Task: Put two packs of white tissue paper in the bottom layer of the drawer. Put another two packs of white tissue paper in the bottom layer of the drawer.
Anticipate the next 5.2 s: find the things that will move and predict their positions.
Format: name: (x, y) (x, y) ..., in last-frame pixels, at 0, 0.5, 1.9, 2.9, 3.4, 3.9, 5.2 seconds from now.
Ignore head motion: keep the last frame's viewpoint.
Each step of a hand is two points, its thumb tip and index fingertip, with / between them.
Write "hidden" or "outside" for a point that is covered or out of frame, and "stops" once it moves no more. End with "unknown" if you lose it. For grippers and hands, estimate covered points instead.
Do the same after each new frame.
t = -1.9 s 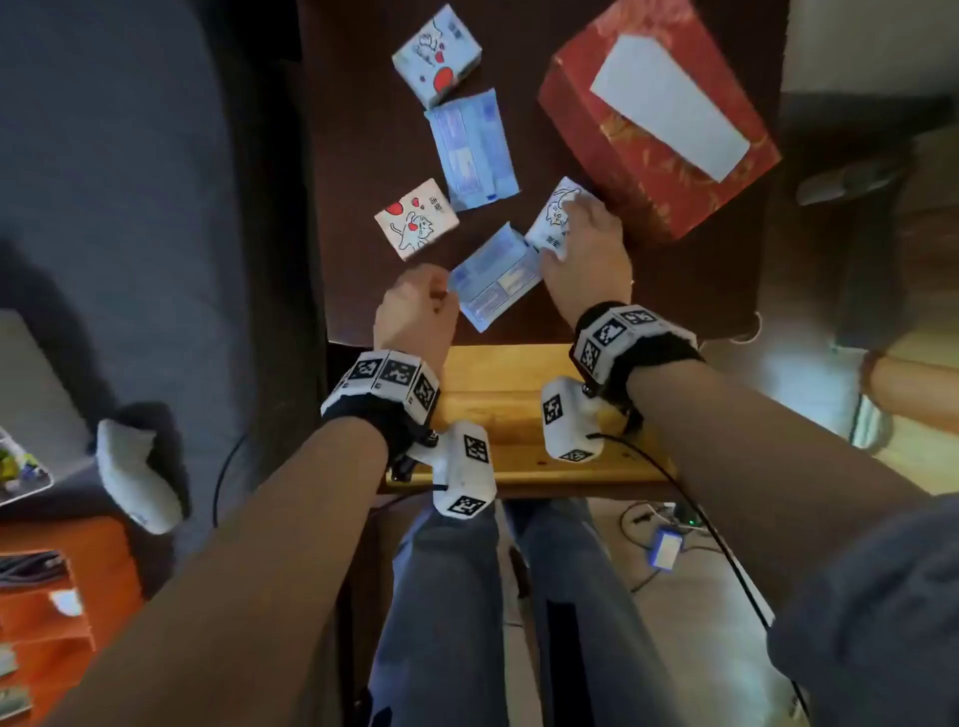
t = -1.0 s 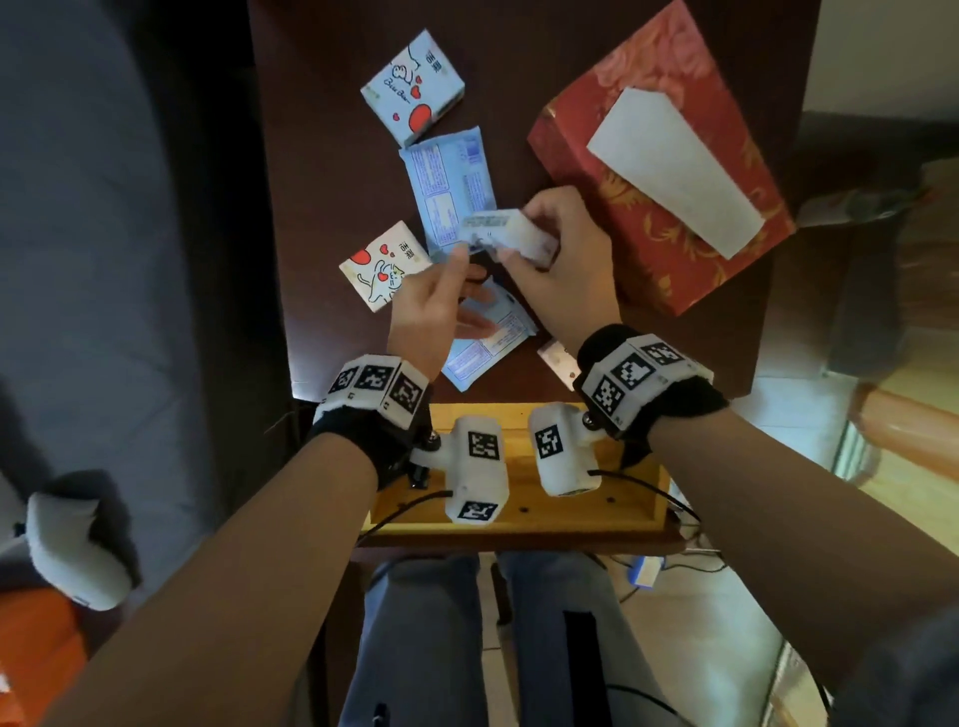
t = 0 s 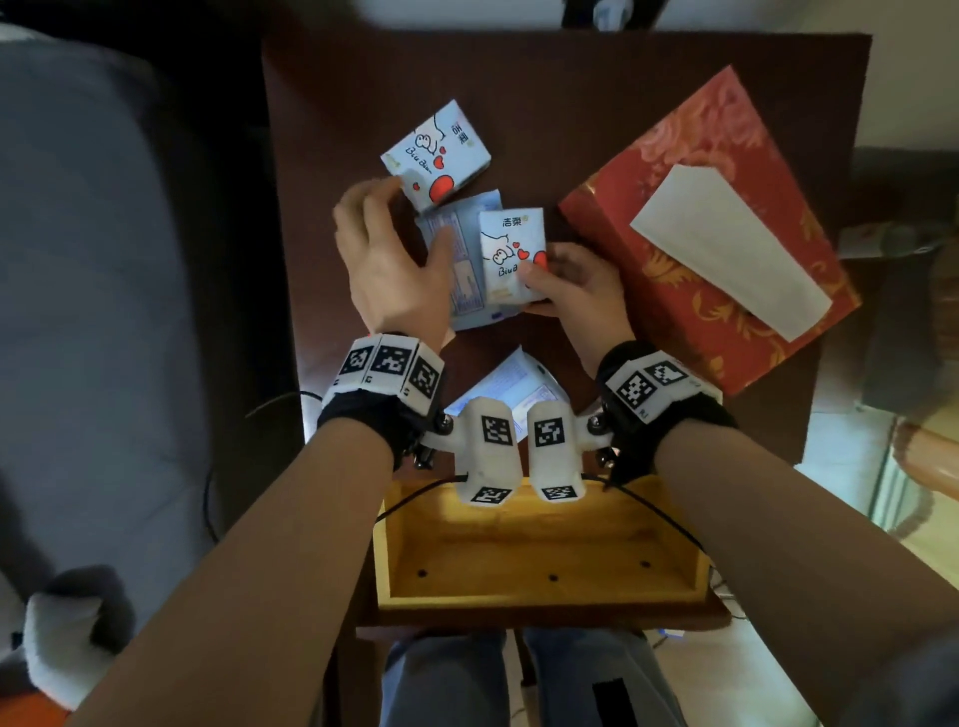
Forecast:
bluish-white pocket tissue pack: (512, 256) (509, 254) (530, 363) (499, 518) (504, 518) (451, 533) (456, 540)
bluish-white pocket tissue pack: (436, 154) (445, 154) (451, 381) (454, 534) (428, 566) stops
left hand: (449, 227)/(403, 181) (428, 215)/(394, 156) (481, 393)/(419, 362) (447, 523)/(431, 511) (425, 525)/(425, 517) (384, 538)/(371, 525) (438, 540)/(434, 523)
right hand: (520, 269)/(523, 256) (516, 263)/(520, 252) (525, 378)/(531, 348) (500, 523)/(510, 498) (502, 512)/(515, 479) (454, 514)/(441, 490) (531, 534)/(525, 530)

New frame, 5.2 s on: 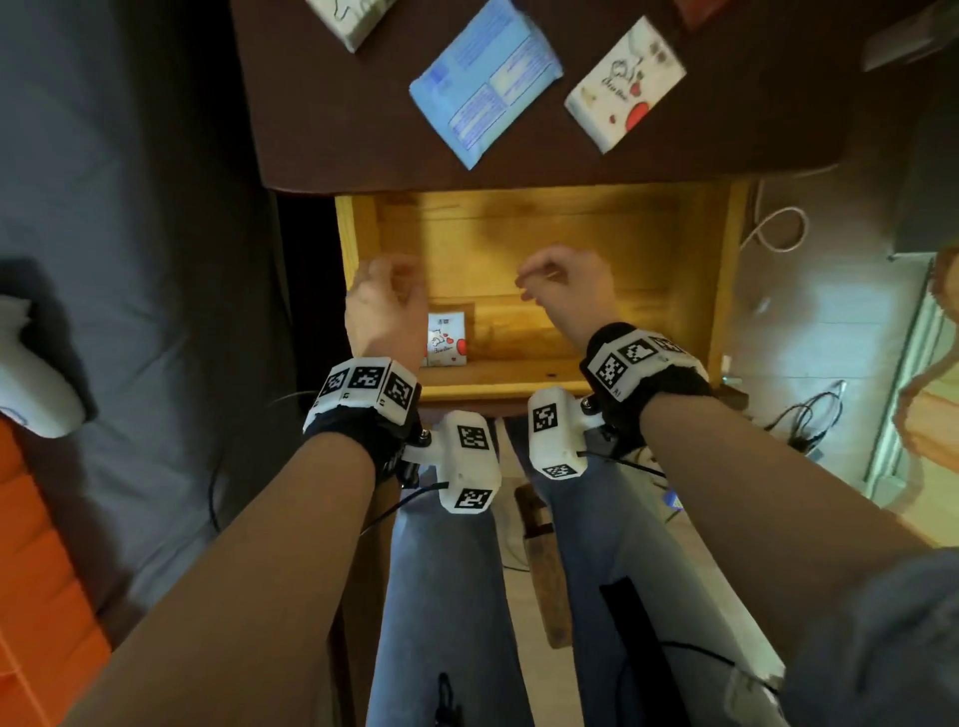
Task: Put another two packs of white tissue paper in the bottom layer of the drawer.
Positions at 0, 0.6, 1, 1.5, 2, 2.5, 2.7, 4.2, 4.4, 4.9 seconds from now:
cream-white pocket tissue pack: (625, 84) (630, 89) (624, 129) (543, 23) (518, 15) (526, 20) (539, 49) (540, 317) (529, 320) (525, 334)
cream-white pocket tissue pack: (349, 17) (349, 17) (349, 17) (349, 17) outside (447, 20) (478, 53) (491, 317) (488, 317) (486, 335)
left hand: (416, 272)/(413, 263) (623, 134)/(582, 73) (643, 158)/(591, 134) (461, 43)/(438, 19) (398, 39)/outside outside (487, 24)/(441, 30) (467, 302)/(473, 284) (456, 306)/(476, 287) (443, 325)/(466, 299)
right hand: (524, 276)/(517, 275) (641, 101)/(664, 72) (620, 139)/(636, 102) outside outside outside (525, 18)/outside (557, 296)/(562, 281) (555, 304)/(547, 291) (555, 305)/(536, 295)

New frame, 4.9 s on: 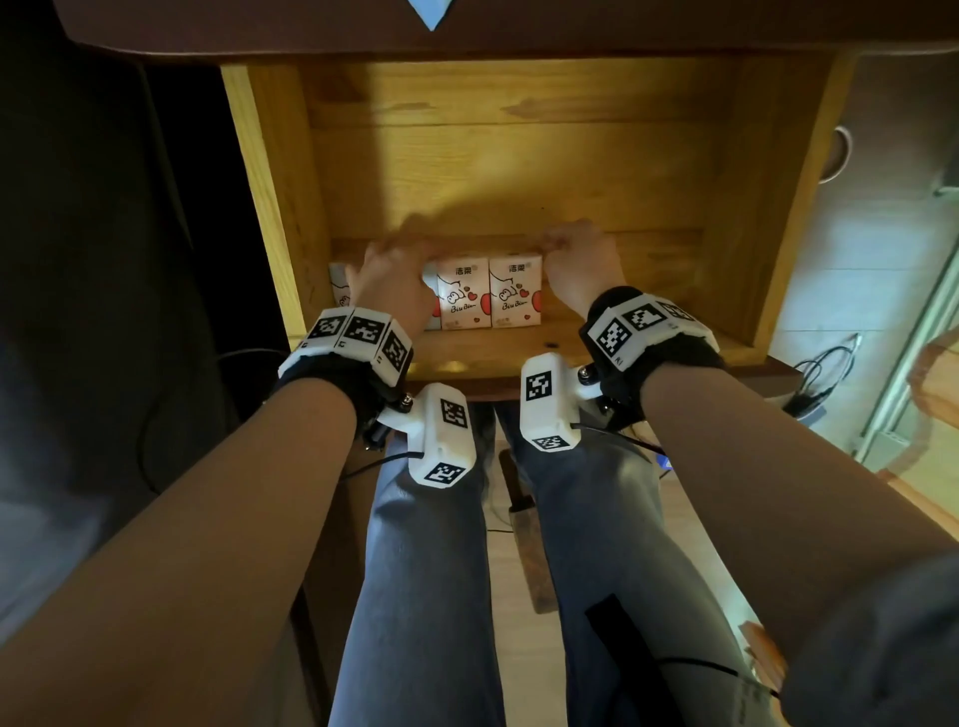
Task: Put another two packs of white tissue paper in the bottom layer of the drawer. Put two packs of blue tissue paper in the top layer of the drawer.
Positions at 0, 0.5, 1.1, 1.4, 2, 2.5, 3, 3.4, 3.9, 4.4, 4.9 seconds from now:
blue wet wipes pack: (430, 12) (430, 12) outside outside outside outside outside outside outside outside outside
left hand: (407, 279)/(438, 242) (414, 293)/(414, 239) outside outside (592, 5)/outside outside outside outside outside outside outside
right hand: (556, 252)/(531, 238) (546, 261)/(524, 237) outside outside outside outside outside outside outside outside outside

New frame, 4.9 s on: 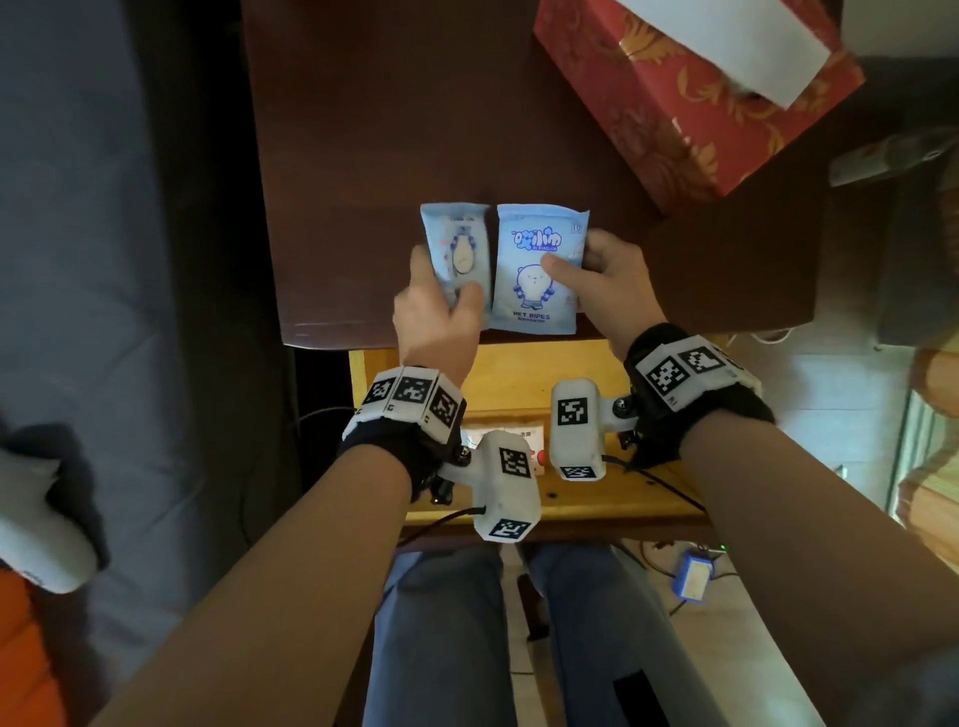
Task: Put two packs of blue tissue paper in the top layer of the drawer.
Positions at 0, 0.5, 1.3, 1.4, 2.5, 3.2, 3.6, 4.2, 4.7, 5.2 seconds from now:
blue wet wipes pack: (538, 268) (569, 325) (514, 451) (509, 437) (505, 389) (496, 379) (496, 379) (496, 379) (496, 385) (470, 383)
blue wet wipes pack: (457, 255) (496, 330) (440, 434) (437, 434) (445, 386) (448, 377) (429, 384) (415, 388) stops
left hand: (470, 281)/(456, 266) (505, 362)/(509, 332) (434, 424)/(429, 421) (432, 419)/(429, 418) (428, 390)/(430, 364) (365, 401)/(352, 399) stops
right hand: (543, 259)/(547, 244) (571, 305)/(567, 302) (512, 426)/(516, 423) (514, 417)/(517, 410) (521, 380)/(531, 364) (453, 382)/(477, 380) (424, 395)/(459, 389) (454, 396)/(473, 394) (496, 396)/(532, 378) (463, 406)/(503, 374)

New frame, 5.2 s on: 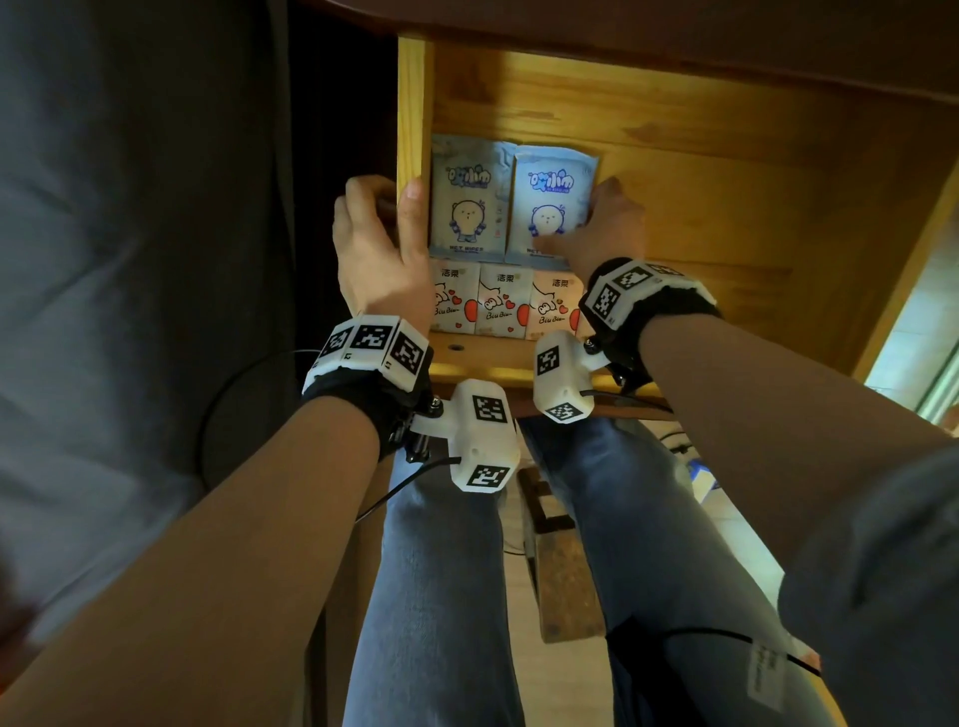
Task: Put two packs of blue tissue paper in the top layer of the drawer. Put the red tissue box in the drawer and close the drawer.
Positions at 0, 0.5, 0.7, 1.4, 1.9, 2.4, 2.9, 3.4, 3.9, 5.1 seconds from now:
red tissue box: hidden hidden hidden outside outside outside outside outside (910, 289) (793, 253)
left hand: (408, 183)/(392, 191) (411, 184)/(386, 182) (445, 170)/(423, 166) outside outside outside (929, 206)/(871, 178) outside/(830, 257) (937, 356)/(762, 310) (770, 309)/(693, 266)
right hand: (532, 238)/(590, 202) (560, 231)/(592, 215) (609, 231)/(612, 226) outside outside outside outside outside/(918, 350) (902, 372)/(854, 368) (878, 313)/(849, 326)

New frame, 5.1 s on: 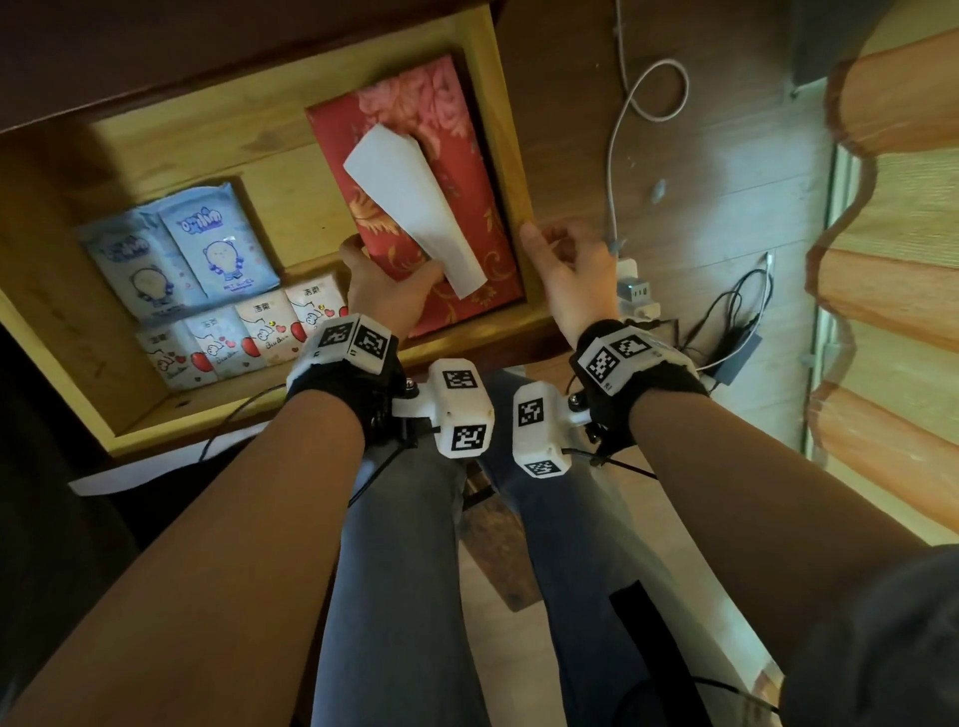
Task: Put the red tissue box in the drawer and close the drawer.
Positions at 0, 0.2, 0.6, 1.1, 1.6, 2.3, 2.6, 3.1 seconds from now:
yellow wooden drawer: (277, 240) (277, 240) (277, 240) (277, 240) (261, 246) (209, 161) (239, 131) (232, 102)
left hand: (439, 259)/(369, 244) (438, 259)/(375, 237) (457, 260)/(398, 254) (371, 325)/(368, 324) (359, 382)/(363, 412) (251, 269)/(265, 266) (223, 227)/(245, 241) (193, 154)/(217, 176)
right hand: (525, 224)/(531, 242) (526, 225)/(533, 241) (527, 222)/(536, 241) (475, 292)/(496, 274) (431, 372)/(428, 338) (353, 265)/(365, 259) (338, 204)/(371, 208) (310, 119)/(349, 154)

